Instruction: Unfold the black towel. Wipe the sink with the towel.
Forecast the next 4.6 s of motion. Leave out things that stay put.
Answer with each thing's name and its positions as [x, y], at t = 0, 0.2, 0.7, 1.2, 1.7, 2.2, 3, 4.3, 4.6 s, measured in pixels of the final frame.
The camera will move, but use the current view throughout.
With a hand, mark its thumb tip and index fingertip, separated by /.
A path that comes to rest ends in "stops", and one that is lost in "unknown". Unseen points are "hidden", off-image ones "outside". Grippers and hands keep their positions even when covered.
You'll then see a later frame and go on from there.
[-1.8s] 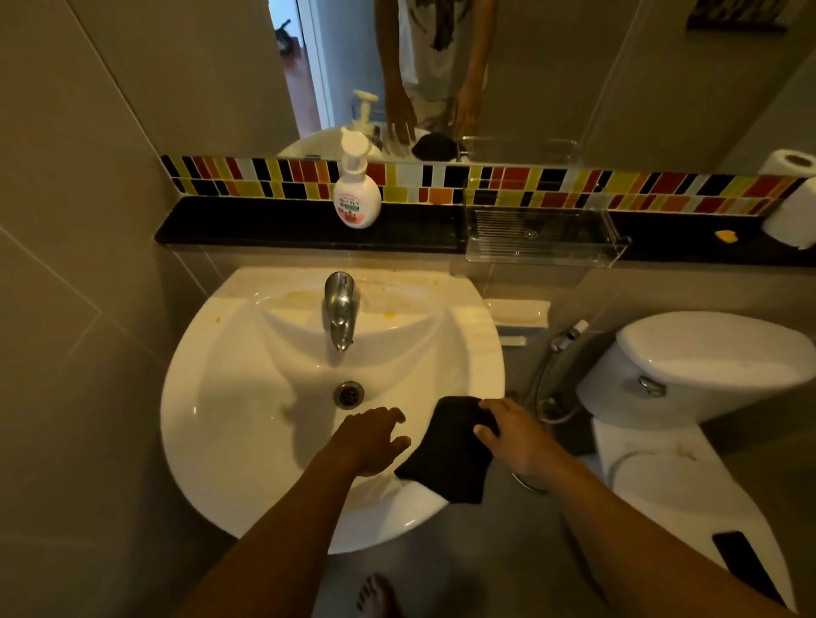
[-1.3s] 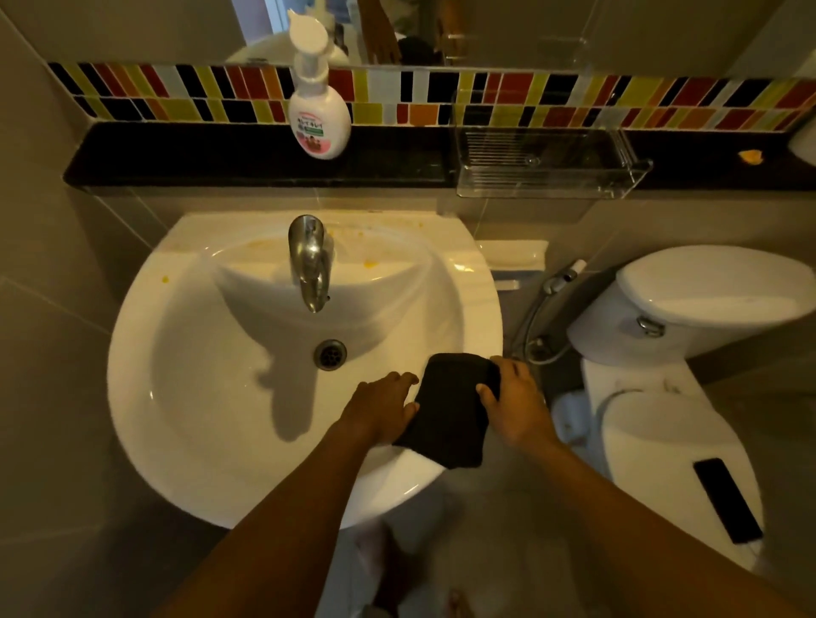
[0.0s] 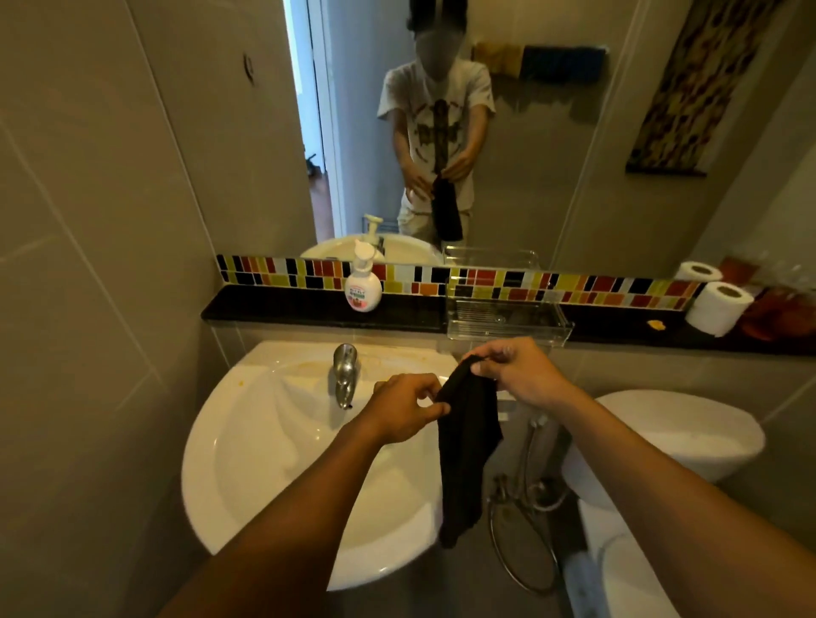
black towel: [468, 440] [470, 414] [468, 410] [470, 402] [476, 449] [450, 427] [427, 401] stops
left hand: [450, 406]/[443, 403] [432, 409]/[431, 403] [404, 350]/[414, 355] [396, 373]/[410, 369] [394, 420]/[401, 416] [385, 376]/[392, 378] [390, 355]/[384, 346] [328, 329]/[323, 313] [339, 315]/[327, 301]
right hand: [475, 367]/[462, 361] [503, 323]/[487, 313] [543, 313]/[531, 305] [565, 321]/[555, 313] [561, 391]/[556, 389] [511, 380]/[511, 374] [448, 367]/[460, 345] [390, 371]/[401, 354] [404, 376]/[413, 358]

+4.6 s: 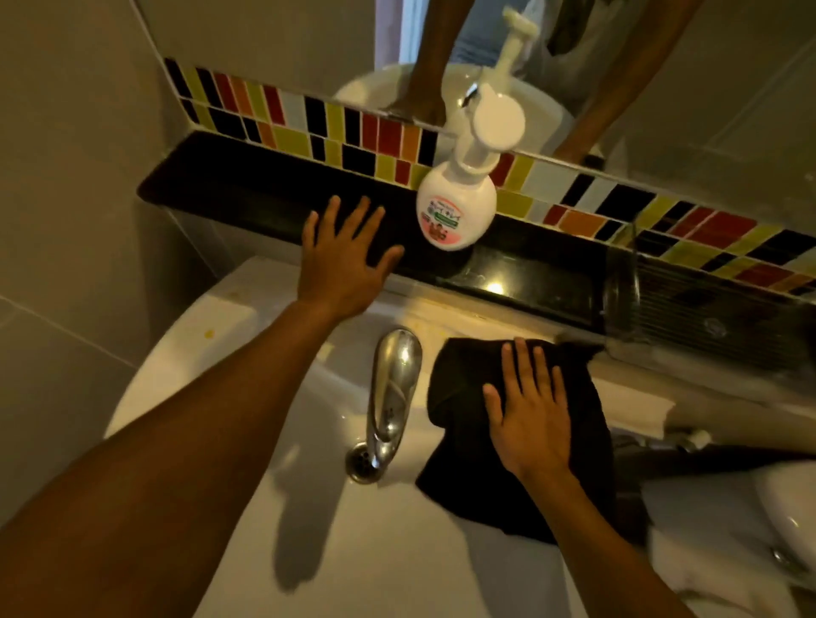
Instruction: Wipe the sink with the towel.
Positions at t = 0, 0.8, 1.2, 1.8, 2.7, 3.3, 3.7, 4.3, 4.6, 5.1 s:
black towel: [513, 440] [510, 425] [510, 448] [491, 428] [482, 399] [478, 402] [470, 404] [463, 415] [451, 418] [438, 426]
left hand: [396, 250]/[378, 209] [394, 248]/[376, 204] [393, 249]/[375, 203] [392, 248]/[375, 203] [393, 248]/[378, 204] [393, 296]/[372, 250] [425, 386]/[388, 317] [428, 378]/[394, 320] [426, 380]/[391, 319] [422, 376]/[408, 313]
right hand: [492, 386]/[511, 349] [443, 366]/[462, 325] [481, 399]/[513, 367] [464, 378]/[480, 344] [416, 372]/[422, 335] [426, 370]/[423, 338] [447, 366]/[442, 324] [405, 379]/[413, 351] [419, 367]/[422, 352] [450, 382]/[446, 367]

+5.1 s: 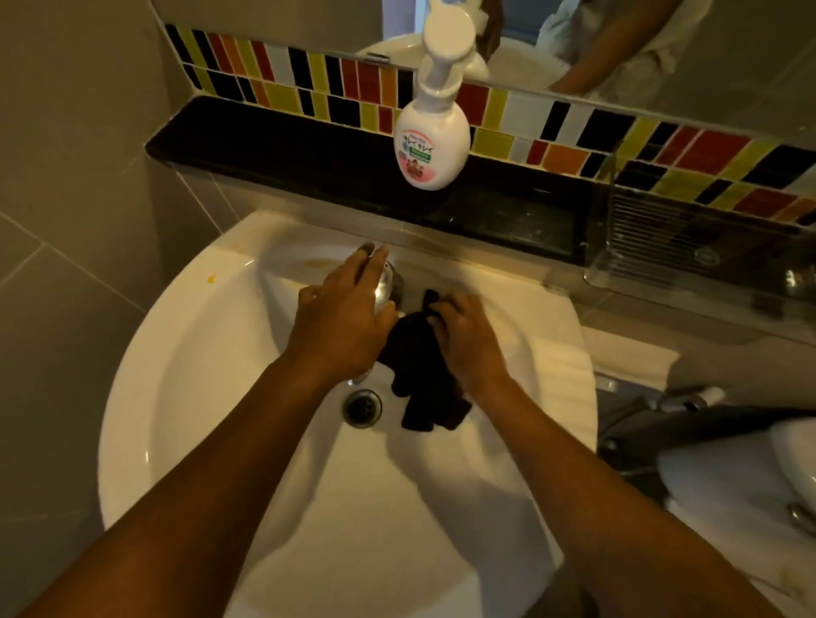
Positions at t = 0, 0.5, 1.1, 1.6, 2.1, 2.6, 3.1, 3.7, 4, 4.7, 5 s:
black towel: [425, 364] [472, 357] [443, 345] [436, 345] [424, 357] [393, 385] [292, 392] [256, 329] [271, 306] [317, 309] [312, 316]
left hand: [394, 298]/[381, 239] [397, 293]/[378, 240] [399, 292]/[380, 241] [398, 292]/[379, 242] [391, 294]/[375, 240] [290, 339]/[265, 281] [164, 380]/[186, 328] [164, 351]/[171, 317] [159, 348]/[164, 313] [169, 350]/[171, 313] [169, 351]/[168, 313]
right hand: [436, 322]/[433, 308] [522, 301]/[521, 293] [447, 300]/[467, 264] [421, 332]/[419, 291] [414, 335]/[408, 324] [410, 345]/[406, 339] [313, 372]/[315, 372] [290, 252]/[296, 250] [318, 212]/[323, 209] [299, 272]/[336, 249] [309, 286]/[331, 258]

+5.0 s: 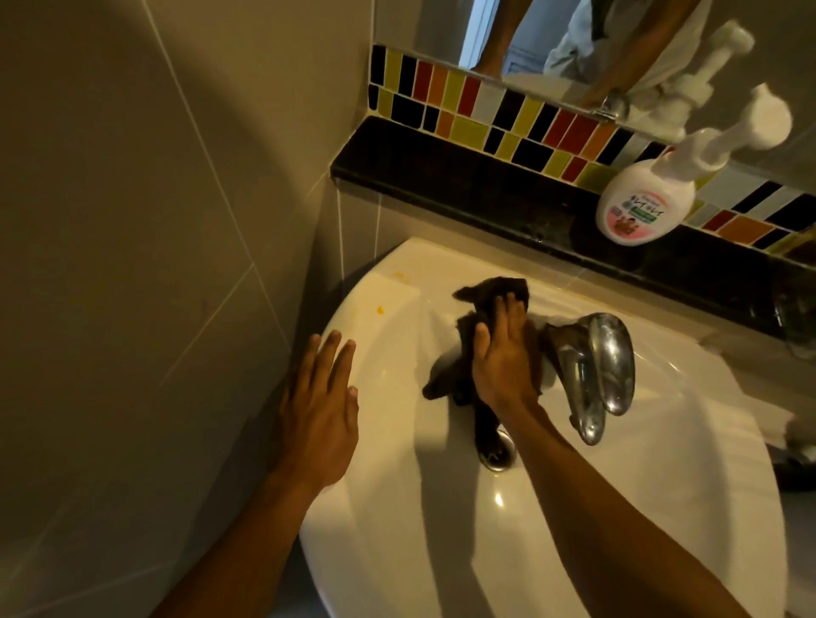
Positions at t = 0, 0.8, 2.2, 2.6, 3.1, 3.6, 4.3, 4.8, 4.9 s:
black towel: [479, 357] [448, 361] [368, 370] [396, 343] [408, 343] [432, 331] [472, 363] [482, 372] [475, 366]
left hand: [355, 389]/[345, 346] [356, 394]/[346, 343] [309, 402]/[247, 375] [304, 419]/[291, 417] [331, 414]/[292, 380] [350, 411]/[325, 362] stops
right hand: [483, 327]/[501, 299] [439, 339]/[448, 300] [328, 381]/[314, 350] [368, 277]/[365, 253] [391, 269]/[392, 240] [456, 281]/[464, 252] [486, 351]/[500, 322] [492, 372]/[505, 323] [480, 359]/[489, 309]

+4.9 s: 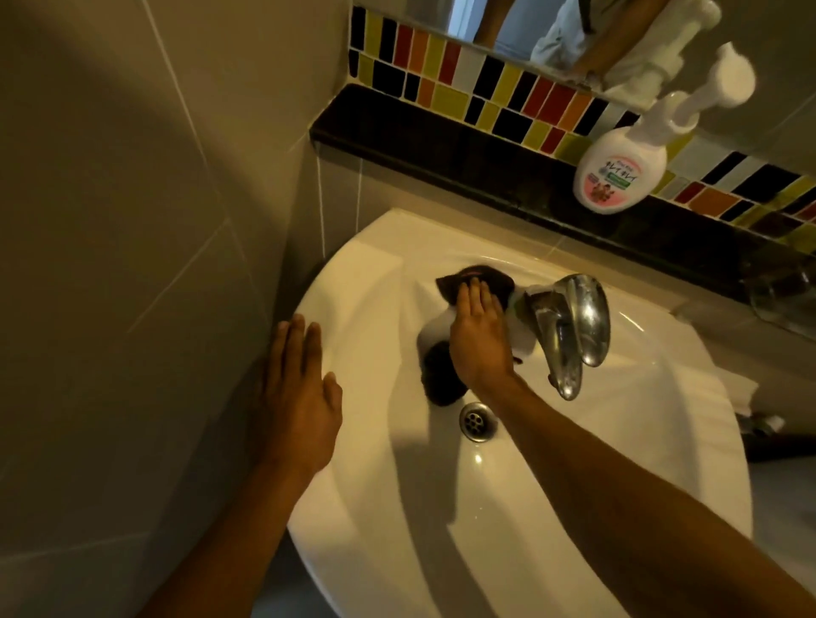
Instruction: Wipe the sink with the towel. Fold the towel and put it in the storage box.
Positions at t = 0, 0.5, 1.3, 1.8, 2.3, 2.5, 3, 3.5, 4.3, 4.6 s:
black towel: [456, 334] [459, 330] [471, 354] [410, 315] [348, 321] [376, 311] [367, 405] [412, 477] outside outside
left hand: [331, 376]/[308, 325] [330, 372]/[307, 323] [331, 374]/[312, 325] [332, 370]/[313, 320] [298, 356]/[258, 325] [300, 355]/[259, 322] [228, 408]/[249, 389] [303, 419]/[304, 365] outside outside
right hand: [462, 327]/[470, 276] [462, 314]/[464, 265] [482, 344]/[494, 293] [402, 225]/[410, 223] [353, 341]/[319, 294] [340, 311]/[317, 267] [327, 440]/[284, 409] [412, 389]/[370, 390] outside outside

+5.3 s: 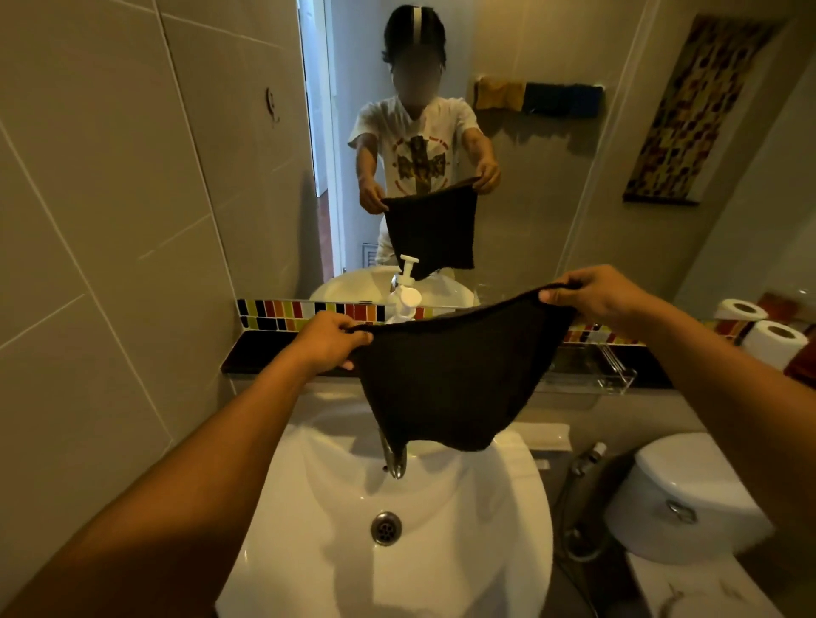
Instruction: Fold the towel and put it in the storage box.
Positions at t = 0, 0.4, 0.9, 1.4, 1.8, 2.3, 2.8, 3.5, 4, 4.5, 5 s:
black towel: [453, 376] [465, 416] [479, 410] [445, 407] [501, 339] [517, 331] [513, 335] [486, 437] [530, 404] [577, 343] [539, 337]
left hand: [370, 334]/[370, 337] [467, 324]/[467, 329] [466, 324]/[462, 329] [438, 318]/[457, 324] [462, 320]/[461, 316] [491, 268]/[493, 260] [522, 291]/[511, 293] [468, 437]/[447, 416] [505, 379]/[497, 355] [547, 313]/[546, 311] [523, 341]/[519, 343]
right hand: [543, 297]/[543, 299] [503, 332]/[495, 333] [489, 326]/[476, 325] [473, 327]/[463, 315] [528, 242]/[514, 245] [598, 248]/[579, 254] [562, 281]/[540, 298] [520, 419]/[514, 432] [568, 366]/[565, 354] [610, 320]/[609, 322] [571, 350]/[560, 347]

